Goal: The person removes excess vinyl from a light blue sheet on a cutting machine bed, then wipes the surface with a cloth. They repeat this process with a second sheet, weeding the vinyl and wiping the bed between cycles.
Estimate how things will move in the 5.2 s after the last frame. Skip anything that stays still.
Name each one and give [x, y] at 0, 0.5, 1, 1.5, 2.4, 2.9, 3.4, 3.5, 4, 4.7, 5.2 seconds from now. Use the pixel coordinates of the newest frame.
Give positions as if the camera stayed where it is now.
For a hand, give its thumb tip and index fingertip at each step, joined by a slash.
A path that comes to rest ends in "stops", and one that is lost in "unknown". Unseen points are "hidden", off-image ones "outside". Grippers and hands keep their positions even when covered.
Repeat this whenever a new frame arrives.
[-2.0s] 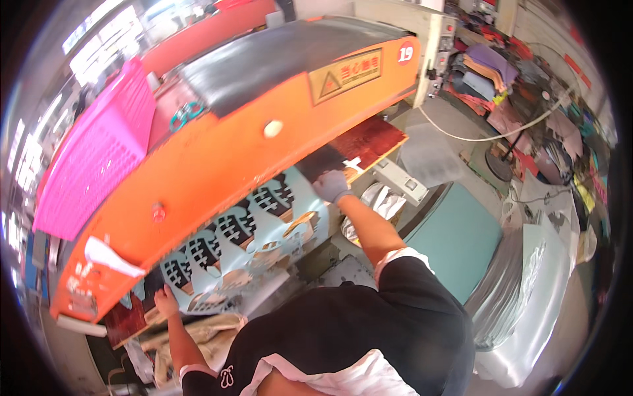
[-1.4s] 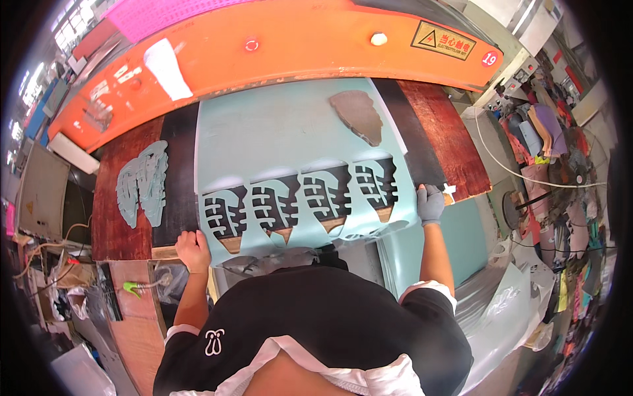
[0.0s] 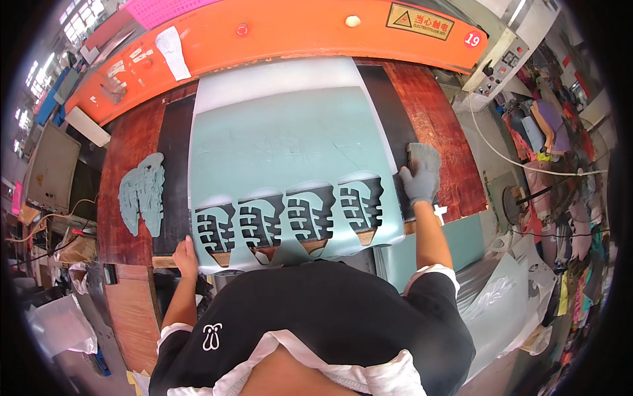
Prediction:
light blue sheet with cut-outs: [292, 180] [289, 187] [281, 179] [281, 179] [299, 179] [300, 171] [302, 173] [306, 173] [319, 176] [323, 171] [315, 162]
flat grey pad: [423, 166] [477, 151] stops
bunch of light blue cut pieces: hidden hidden hidden [230, 192] [276, 123] [287, 176] [309, 29] [317, 10] [353, 160] [357, 170] [348, 154]
left hand: [189, 238]/[190, 248] [192, 218]/[192, 226] [222, 217]/[231, 218] [229, 207]/[240, 202] [246, 213]/[269, 209] [259, 193]/[284, 186] [263, 201]/[283, 199] [263, 200]/[283, 199] [255, 210]/[264, 217] [346, 196]/[359, 193] [341, 186]/[358, 185]
right hand: [403, 170]/[415, 164] [393, 194]/[398, 184] [372, 164]/[378, 150] [241, 197]/[235, 186] [290, 138]/[285, 130] [301, 181]/[293, 170] [321, 12]/[324, 21] [327, 2]/[327, 13] [365, 169]/[361, 159] [377, 182]/[362, 162] [359, 150]/[357, 147]

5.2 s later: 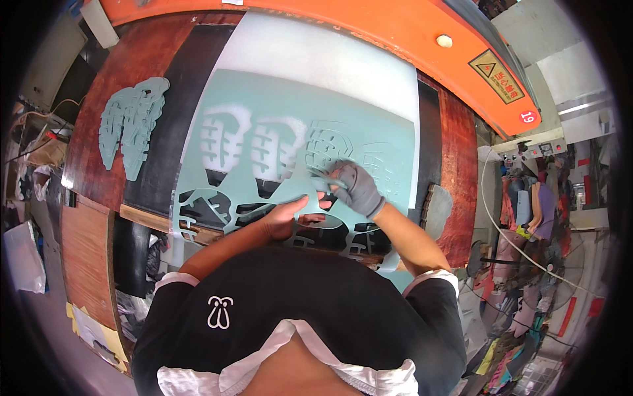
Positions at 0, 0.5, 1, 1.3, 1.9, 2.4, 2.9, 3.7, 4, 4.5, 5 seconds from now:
light blue sheet with cut-outs: [295, 166] [298, 166] [327, 191] [327, 191] [316, 173] [307, 170] [304, 164] [252, 184] [280, 171] [232, 161] [257, 151]
bunch of light blue cut pieces: [324, 176] [442, 69] [385, 196] [386, 189] [385, 199] [414, 125] [474, 88] [313, 169] [231, 67] [99, 63] [124, 116]
left hand: [307, 195]/[321, 196] [306, 198]/[318, 200] [300, 227]/[308, 225] [376, 225]/[376, 236] [380, 229]/[383, 233] [363, 210]/[371, 196] [365, 199]/[372, 187] [311, 139]/[305, 128] [228, 191]/[220, 165] [229, 195]/[230, 176] [207, 193]/[197, 171]
right hand: [334, 180]/[335, 173] [450, 72]/[444, 70] [391, 206]/[394, 199] [388, 201]/[393, 194] [388, 211]/[392, 195] [432, 125]/[426, 126] [495, 90]/[487, 86] [337, 153]/[329, 133] [244, 49]/[241, 44] [105, 82]/[103, 72] [263, 106]/[273, 86]

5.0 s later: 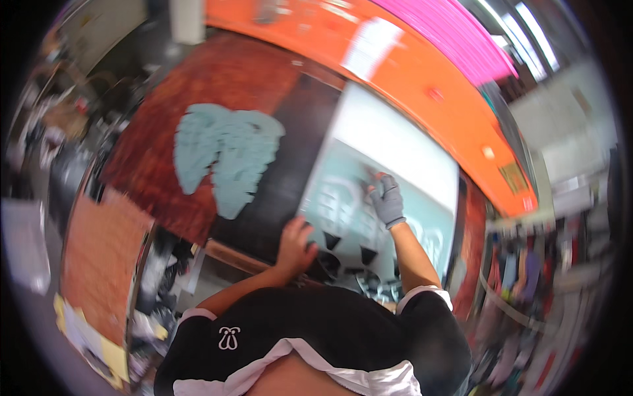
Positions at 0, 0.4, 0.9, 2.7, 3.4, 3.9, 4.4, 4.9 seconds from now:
light blue sheet with cut-outs: [366, 228] [371, 244] [398, 283] outside outside outside hidden hidden
left hand: [313, 246]/[311, 228] [293, 208]/[285, 196] [309, 198]/[310, 198] outside outside [342, 367]/[346, 365] [382, 351]/[383, 346] [399, 343]/[395, 340]
right hand: [369, 192]/[377, 179] [431, 278]/[432, 282] [427, 316]/[417, 310] outside outside outside outside [443, 374]/[444, 379]

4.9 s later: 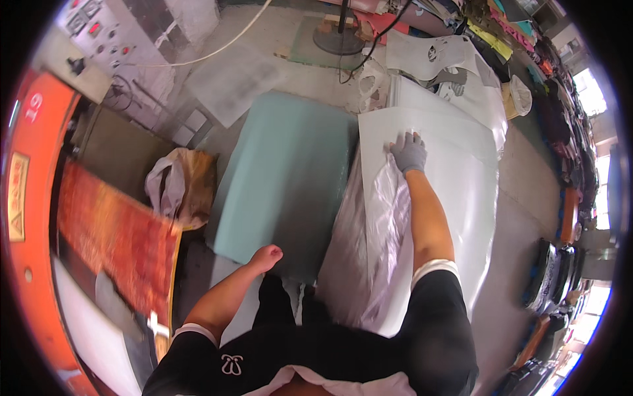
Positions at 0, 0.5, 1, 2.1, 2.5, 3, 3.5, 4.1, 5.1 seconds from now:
uncut light blue sheet: [285, 183] [285, 183] [285, 183] [294, 158] [295, 177] [270, 210] [249, 258] outside [91, 355]
left hand: [282, 254]/[280, 252] [333, 152]/[335, 146] [351, 151]/[353, 149] [344, 121]/[344, 120] [297, 146]/[299, 147] [278, 241]/[280, 238] [267, 319]/[261, 321] outside unknown
right hand: [392, 144]/[407, 135] [399, 122]/[409, 110] [400, 122]/[411, 110] [397, 125]/[413, 111] [400, 125]/[406, 111] [401, 114]/[412, 107] [272, 304]/[257, 289] outside unknown

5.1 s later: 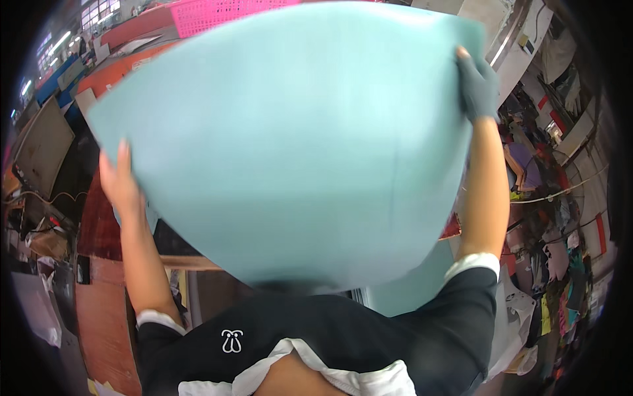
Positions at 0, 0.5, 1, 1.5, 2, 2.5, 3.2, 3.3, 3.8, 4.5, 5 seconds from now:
uncut light blue sheet: [297, 144] [281, 193] [284, 180] [290, 179] [282, 169] [279, 156] [282, 154] [284, 157] [286, 183] [268, 183] [263, 180]
left hand: [125, 149]/[125, 136] [204, 228]/[187, 210] [195, 195]/[194, 192] [210, 211]/[196, 191] [204, 204]/[201, 205] [209, 183]/[201, 187] [203, 183]/[194, 189] [201, 188]/[191, 194] [205, 201]/[199, 188] [258, 218]/[257, 196] [243, 213]/[245, 199]
right hand: [461, 53]/[459, 62] [382, 233]/[391, 228] [379, 201]/[386, 203] [378, 213]/[389, 208] [384, 189]/[386, 190] [371, 165]/[376, 170] [367, 165]/[371, 170] [368, 169]/[372, 174] [375, 177]/[366, 182] [300, 211]/[312, 188] [241, 198]/[246, 179]

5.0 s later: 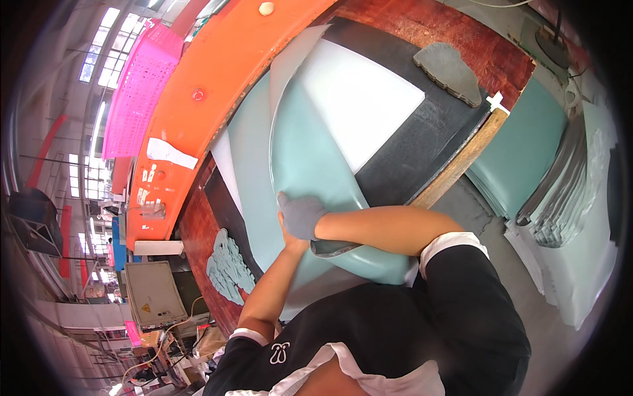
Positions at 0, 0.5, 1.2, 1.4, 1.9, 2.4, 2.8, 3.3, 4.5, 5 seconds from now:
uncut light blue sheet: [302, 178] [304, 198] [308, 220] [303, 213] [309, 222] [303, 212] [302, 210] [301, 211] [329, 216] [347, 198]
left hand: [313, 217]/[305, 203] [317, 224]/[304, 204] [261, 183]/[261, 178] [277, 203]/[281, 200] [305, 213]/[307, 208] [305, 217]/[307, 211] [306, 218]/[308, 213] [302, 218]/[308, 219] [413, 123]/[387, 102] [330, 198]/[312, 186]
right hand: [293, 216]/[283, 196] [308, 214]/[301, 182] [345, 315]/[329, 276] [351, 312]/[333, 283] [397, 299]/[375, 277] [400, 282]/[379, 267] [401, 282]/[381, 268] [398, 285]/[377, 270] [433, 273]/[431, 237] [445, 243]/[444, 234]

